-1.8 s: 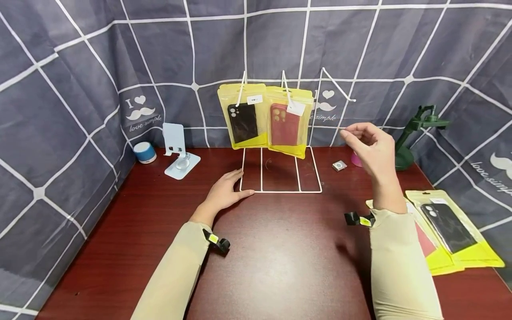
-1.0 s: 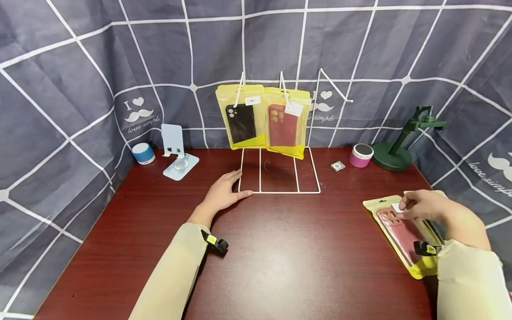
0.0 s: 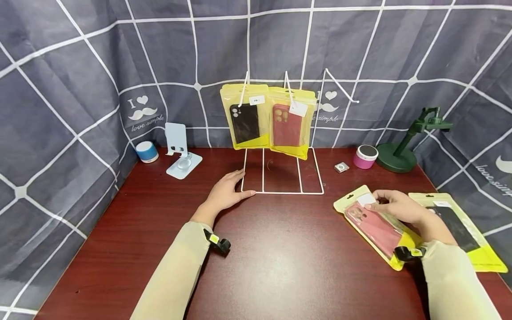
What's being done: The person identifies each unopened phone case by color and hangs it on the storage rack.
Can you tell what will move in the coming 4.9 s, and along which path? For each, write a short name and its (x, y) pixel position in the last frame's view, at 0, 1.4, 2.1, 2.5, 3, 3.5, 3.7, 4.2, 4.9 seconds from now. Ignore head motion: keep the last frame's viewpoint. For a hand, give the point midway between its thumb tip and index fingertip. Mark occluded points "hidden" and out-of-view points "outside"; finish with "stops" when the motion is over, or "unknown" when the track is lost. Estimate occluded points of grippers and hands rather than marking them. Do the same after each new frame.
pink phone case in yellow pouch: (376, 227) (377, 209) (373, 198) (362, 184) (308, 149) (307, 144) (305, 145) (303, 146) (294, 142)
right hand: (373, 206) (381, 186) (382, 177) (374, 166) (320, 129) (316, 124) (313, 126) (310, 127) (300, 136)

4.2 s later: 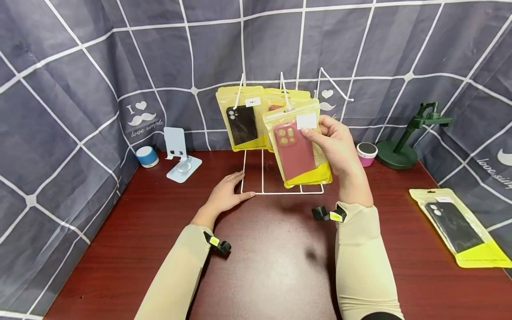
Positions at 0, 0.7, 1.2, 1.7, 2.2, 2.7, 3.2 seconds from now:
pink phone case in yellow pouch: (298, 145) (289, 142) (287, 135) (289, 132) stops
right hand: (305, 126) (296, 135) (295, 138) (298, 134) (298, 133) (298, 135) (320, 130)

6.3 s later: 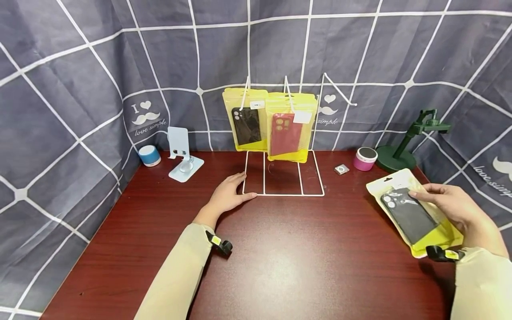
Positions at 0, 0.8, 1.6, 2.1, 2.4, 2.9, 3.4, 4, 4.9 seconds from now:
black phone case in yellow pouch: (413, 214) (365, 192) (260, 143) (253, 143) (250, 145) (254, 144) (247, 136) (245, 132) (248, 129)
right hand: (415, 196) (371, 176) (280, 126) (264, 126) (259, 127) (262, 127) (261, 133) (261, 128) (285, 137)

